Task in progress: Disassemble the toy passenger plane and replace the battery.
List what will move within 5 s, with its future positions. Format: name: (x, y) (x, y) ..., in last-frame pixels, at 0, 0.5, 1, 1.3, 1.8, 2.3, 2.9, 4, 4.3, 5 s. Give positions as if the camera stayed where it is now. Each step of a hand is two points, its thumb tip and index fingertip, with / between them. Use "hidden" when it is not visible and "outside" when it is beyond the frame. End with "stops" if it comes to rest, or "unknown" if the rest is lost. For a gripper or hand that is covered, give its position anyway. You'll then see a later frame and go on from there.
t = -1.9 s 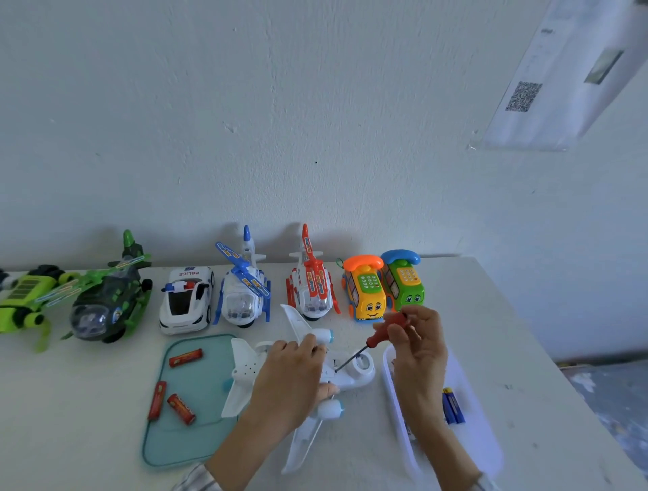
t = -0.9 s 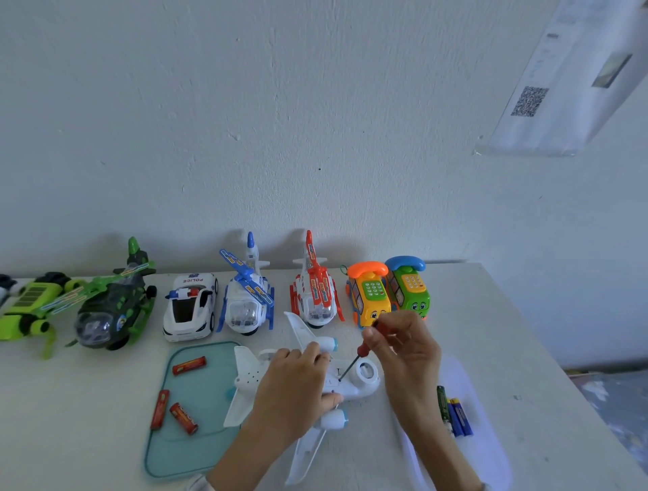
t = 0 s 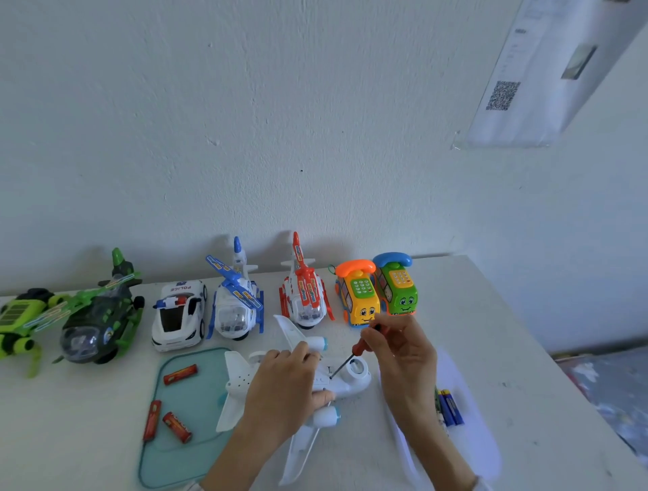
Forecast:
red-handled screwdriver: (358, 348) (365, 347) (368, 345) (372, 340) (377, 344) (371, 342) (359, 348) (337, 338) (345, 336) (359, 333)
left hand: (335, 403)/(312, 377) (337, 383)/(318, 348) (338, 385)/(322, 349) (336, 386)/(319, 349) (329, 413)/(321, 373) (341, 380)/(333, 347) stops
right hand: (363, 330)/(372, 328) (381, 335)/(386, 321) (377, 329)/(377, 319) (370, 331)/(389, 315) (381, 333)/(398, 321) (371, 330)/(387, 318) (353, 338)/(365, 318) (346, 322)/(335, 315) (345, 317)/(350, 315) (367, 314)/(377, 308)

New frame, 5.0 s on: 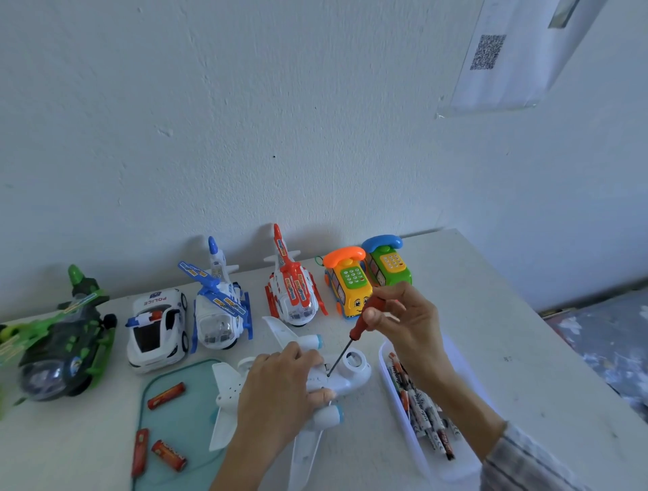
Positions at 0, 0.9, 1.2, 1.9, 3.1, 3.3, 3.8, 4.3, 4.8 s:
white toy passenger plane: (312, 385) (312, 383) (312, 383) (312, 385) (321, 388) (324, 389) (298, 395) (302, 400) (309, 395)
red-handled screwdriver: (356, 333) (346, 332) (346, 335) (365, 340) (388, 353) (389, 355) (388, 364) (374, 380) (374, 364)
white battery cover: (317, 379) (317, 379) (317, 379) (317, 379) (323, 386) (326, 387) (340, 465) outside outside
left hand: (340, 378)/(326, 345) (346, 409)/(327, 375) (343, 386)/(327, 351) (340, 382)/(322, 338) (326, 437)/(321, 388) (324, 424)/(319, 385) outside/(348, 454) (304, 408)/(293, 382) (319, 398)/(315, 382)
right hand: (363, 311)/(373, 302) (339, 322)/(352, 305) (355, 318)/(356, 302) (362, 323)/(377, 313) (390, 335)/(414, 325) (389, 338)/(414, 328) (382, 347)/(413, 340) (368, 365)/(394, 359) (376, 345)/(397, 335)

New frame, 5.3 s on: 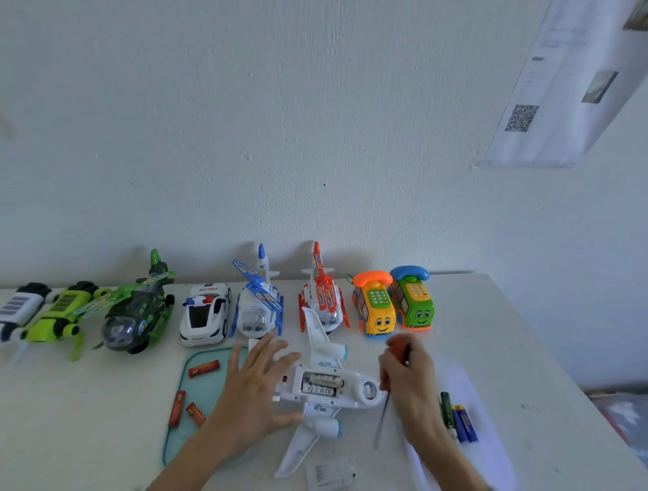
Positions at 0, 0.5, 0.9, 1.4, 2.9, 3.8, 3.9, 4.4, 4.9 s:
white toy passenger plane: (318, 388) (313, 395) (324, 396) (323, 400) (328, 407) (322, 403) (323, 404) (319, 406) (328, 399)
red-handled screwdriver: (390, 390) (333, 383) (438, 376) (390, 328) (278, 360) (329, 375) (331, 375) (329, 384) (443, 367)
white AA battery: (324, 380) (321, 386) (423, 384) hidden hidden hidden hidden hidden hidden
white AA battery: (319, 390) (318, 397) (326, 396) (326, 401) (335, 398) (322, 397) (325, 397) (326, 397) (422, 378)
white AA battery: (321, 385) (324, 389) (326, 392) (326, 396) hidden hidden hidden hidden (329, 398)
left hand: (308, 421)/(301, 361) (305, 415)/(303, 368) (307, 410)/(308, 369) (306, 417)/(306, 374) (309, 409)/(305, 367) (312, 415)/(316, 376) (312, 416)/(313, 371) (313, 416)/(314, 375) (306, 418)/(308, 370)
right hand: (381, 361)/(381, 350) (336, 384)/(333, 384) (432, 378)/(444, 389) (363, 326)/(379, 333) (250, 353)/(261, 345) (324, 378)/(336, 377) (323, 379)/(339, 379) (328, 403)/(336, 391) (431, 383)/(454, 387)

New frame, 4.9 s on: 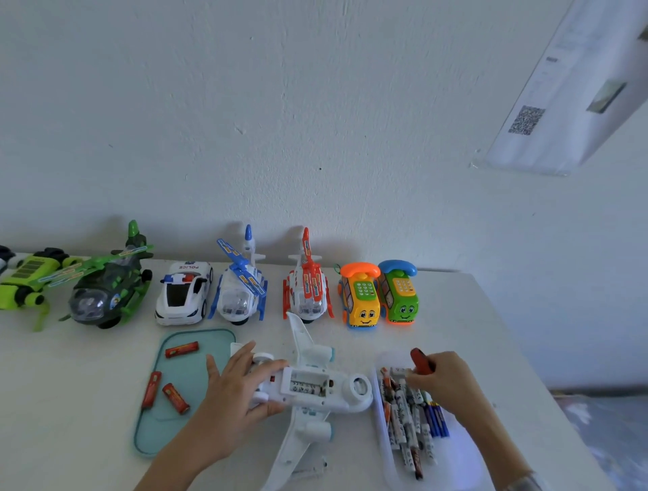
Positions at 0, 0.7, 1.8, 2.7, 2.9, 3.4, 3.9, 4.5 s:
white toy passenger plane: (307, 389) (302, 389) (302, 387) (306, 389) (299, 364) (206, 424) outside outside
red-handled screwdriver: (423, 364) (339, 361) (338, 385) (425, 387) (418, 374) (306, 383) (315, 408) (315, 408)
white AA battery: (307, 388) (305, 388) (308, 385) (405, 398) (399, 381) stops
left hand: (282, 407)/(288, 358) (284, 404)/(290, 361) (286, 406)/(293, 363) (288, 410)/(286, 363) (281, 390)/(273, 347) (177, 475)/(160, 407) outside/(53, 490) outside
right hand: (409, 378)/(433, 385) (328, 342)/(342, 350) (332, 395)/(325, 394) (414, 397)/(417, 400) (410, 384)/(410, 366) (312, 395)/(295, 382) (220, 394)/(217, 380) (187, 398)/(154, 383)

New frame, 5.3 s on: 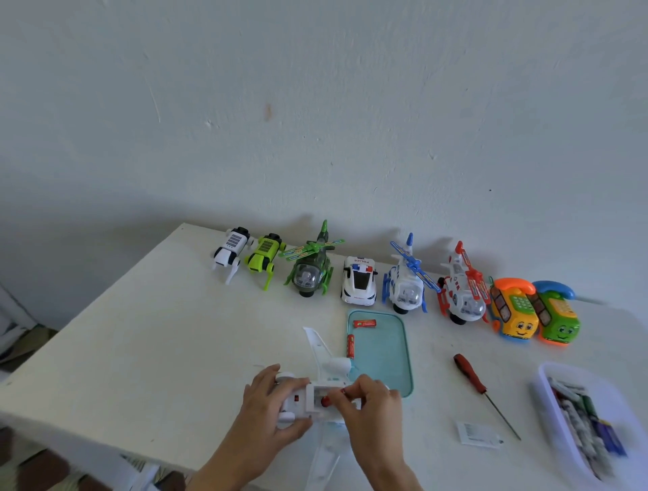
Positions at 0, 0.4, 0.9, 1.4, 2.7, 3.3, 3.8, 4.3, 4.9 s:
red AA battery: (350, 345) (350, 345) (350, 345) (350, 345) (327, 390) (325, 389) (331, 389) stops
red AA battery: (364, 323) (364, 323) (364, 323) (364, 323) (364, 323) (364, 323) (357, 321) (363, 325) (365, 350)
left hand: (313, 425)/(313, 378) (313, 423)/(313, 378) (315, 421)/(315, 380) (314, 419)/(313, 373) (313, 413)/(307, 378) stops
right hand: (331, 393)/(341, 405) (339, 390)/(345, 410) (335, 395)/(343, 415) (360, 328)/(362, 339) (343, 408)/(346, 402) (338, 397)/(345, 398) (352, 329)/(354, 328) (378, 327)/(366, 315) (364, 365)/(364, 345)

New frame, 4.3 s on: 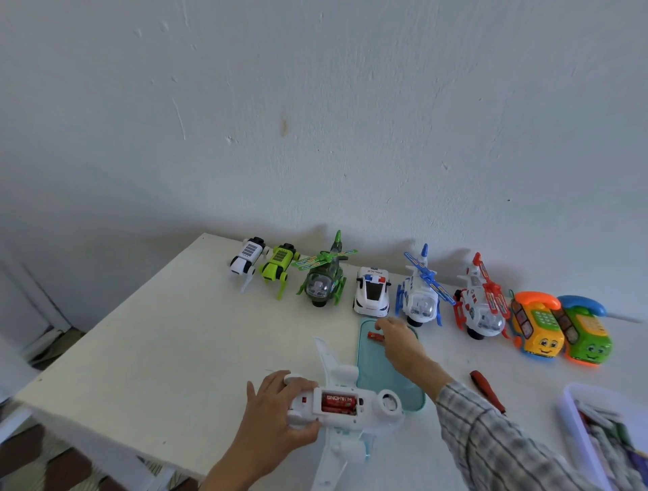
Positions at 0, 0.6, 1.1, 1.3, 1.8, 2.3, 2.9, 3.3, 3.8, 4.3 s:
white toy passenger plane: (337, 407) (337, 409) (329, 408) (328, 409) (335, 409) (324, 404) (326, 401) (367, 411) (452, 408) (520, 448)
white battery cover: (497, 458) (497, 458) (497, 458) (497, 458) (497, 458) (497, 458) (497, 458) (487, 450) (550, 456) (598, 427)
red AA battery: (338, 410) (339, 410) (327, 406) (326, 406) (333, 407) (331, 404) (330, 402) (368, 413) (453, 408) (522, 451)
red AA battery: (339, 402) (340, 403) (327, 399) (326, 401) (332, 401) (331, 399) (330, 397) (369, 407) (457, 403) (526, 446)
red AA battery: (376, 337) (376, 364) (338, 393) (335, 397) (343, 388) (326, 392) (330, 391) (368, 401) (449, 396) (512, 436)
left hand: (320, 425)/(318, 387) (320, 419)/(329, 392) (326, 413)/(317, 363) (327, 412)/(326, 381) (324, 415)/(329, 390) (324, 415)/(317, 369) (320, 427)/(317, 375) (349, 439)/(353, 383) (434, 440)/(425, 381) (514, 480)/(491, 422)
right hand: (390, 339)/(378, 327) (372, 377)/(372, 356) (335, 402)/(336, 391) (332, 403)/(327, 397) (338, 398)/(341, 388) (334, 406)/(316, 401) (345, 396)/(331, 396) (488, 453)/(472, 438) (548, 465)/(533, 452) (600, 429)/(570, 407)

